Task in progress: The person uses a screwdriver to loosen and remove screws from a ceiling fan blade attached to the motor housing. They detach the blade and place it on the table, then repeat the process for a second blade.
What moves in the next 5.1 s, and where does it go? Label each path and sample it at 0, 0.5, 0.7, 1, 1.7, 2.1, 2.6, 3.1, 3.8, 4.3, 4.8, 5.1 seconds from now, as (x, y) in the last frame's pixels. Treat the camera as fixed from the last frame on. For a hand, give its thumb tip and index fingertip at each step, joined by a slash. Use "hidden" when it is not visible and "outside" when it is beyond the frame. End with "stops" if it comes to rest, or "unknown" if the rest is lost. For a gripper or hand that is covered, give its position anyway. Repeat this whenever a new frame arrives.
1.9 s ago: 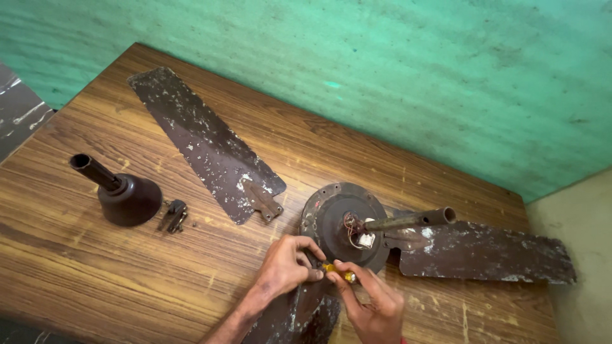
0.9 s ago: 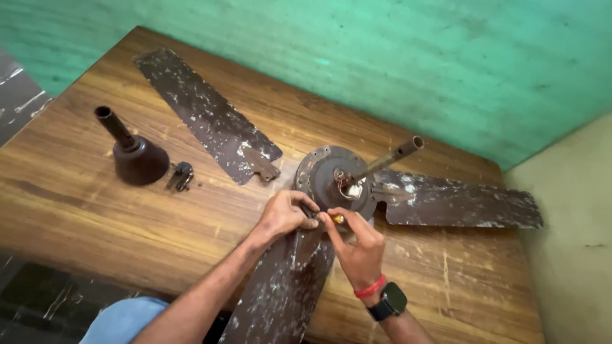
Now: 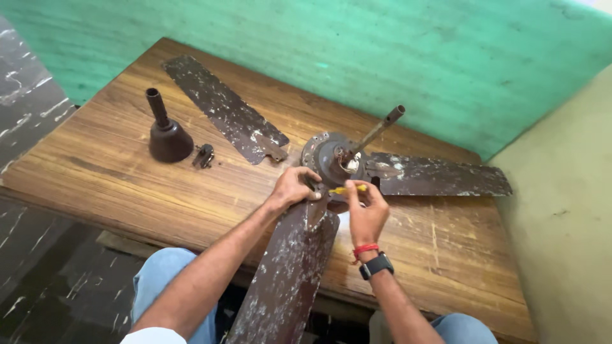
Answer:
yellow-handled screwdriver: (348, 189) (380, 230) (375, 260) (368, 270) (349, 296) (333, 282) (384, 228) (381, 228) (397, 234) (399, 239) (393, 245) (392, 244)
ceiling fan motor with downrod and two attached blades: (335, 164) (341, 170) (339, 171) (340, 174) (338, 174) (344, 172) (343, 176) (342, 175) (342, 175) (345, 174) (344, 174) (350, 173)
left hand: (319, 196)/(320, 180) (317, 206)/(309, 196) (311, 211)/(311, 210) (303, 210)/(307, 216) (301, 208)/(300, 213) (291, 193)/(283, 183) (287, 188)/(285, 178) (296, 194)/(285, 175) (283, 256)/(293, 184) (260, 227)/(290, 170) (260, 235)/(287, 165) (296, 171)/(272, 143)
right hand: (349, 182)/(350, 182) (382, 214)/(375, 211) (381, 225)/(371, 222) (369, 235)/(359, 237) (333, 250)/(328, 252) (316, 236)/(310, 239) (372, 219)/(381, 224) (373, 218)/(382, 222) (376, 225)/(378, 225) (377, 229)/(377, 230) (371, 240)/(371, 243) (371, 240)/(366, 240)

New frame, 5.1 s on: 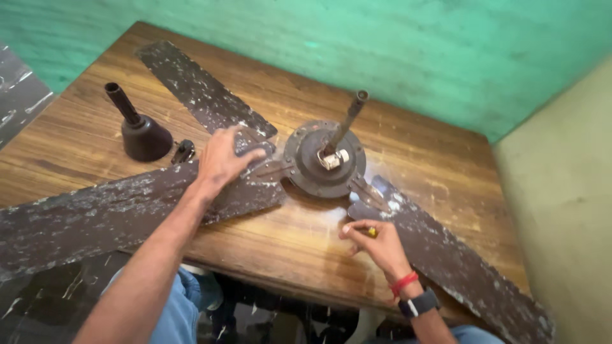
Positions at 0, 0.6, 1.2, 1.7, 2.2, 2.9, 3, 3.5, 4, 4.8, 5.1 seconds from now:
yellow-handled screwdriver: (370, 231) (356, 234) (379, 215) (393, 203) (389, 198) (383, 191) (385, 190) (385, 190) (385, 188) (321, 162) (303, 157)
ceiling fan motor with downrod and two attached blades: (324, 160) (324, 160) (324, 160) (324, 160) (328, 153) (328, 162) (328, 162) (327, 172) (327, 171) (326, 163) (326, 163)
loose brown paint-flecked fan blade: (204, 96) (204, 96) (204, 96) (204, 96) (204, 96) (204, 96) (204, 96) (208, 93) (202, 87) (234, 76) (228, 73)
left hand: (266, 158)/(241, 128) (253, 127)/(232, 111) (274, 137)/(266, 129) (316, 140)/(292, 124) (313, 142)/(290, 122) (312, 145)/(286, 125) (309, 141)/(284, 127) (279, 140)/(274, 115) (261, 134)/(261, 131) (290, 93)/(278, 77) (286, 107)/(279, 86)
right hand: (347, 229)/(343, 228) (333, 232)/(329, 227) (335, 220)/(332, 215) (376, 192)/(377, 187) (368, 172)/(373, 165) (369, 182)/(373, 175) (370, 181)/(372, 174) (369, 184)/(372, 174) (369, 180)/(371, 172) (325, 115)/(299, 132) (294, 102)/(287, 114)

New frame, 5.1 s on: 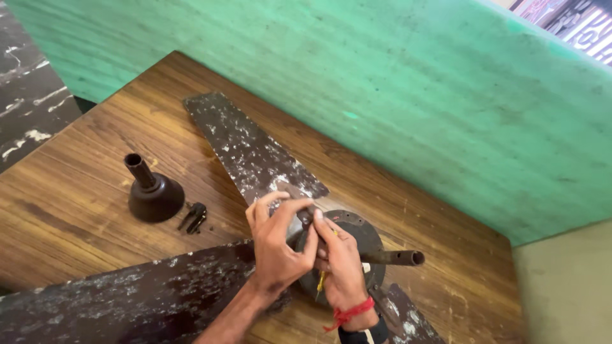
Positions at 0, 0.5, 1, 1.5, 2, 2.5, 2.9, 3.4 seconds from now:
yellow-handled screwdriver: (320, 282) (317, 284) (308, 325) (327, 341) outside outside outside outside
loose brown paint-flecked fan blade: (253, 156) (253, 158) (262, 165) (263, 152) (265, 143) (267, 149) (268, 160) (268, 160)
left hand: (312, 227)/(309, 205) (281, 205)/(250, 195) (289, 214)/(262, 193) (288, 191)/(271, 180) (294, 184)/(281, 174) (305, 192)/(296, 174) (321, 314)/(318, 281) outside
right hand: (321, 215)/(310, 225) (318, 226)/(313, 231) (319, 268)/(319, 254) (307, 337)/(318, 320) (327, 331)/(333, 328) (326, 335)/(334, 332) outside outside

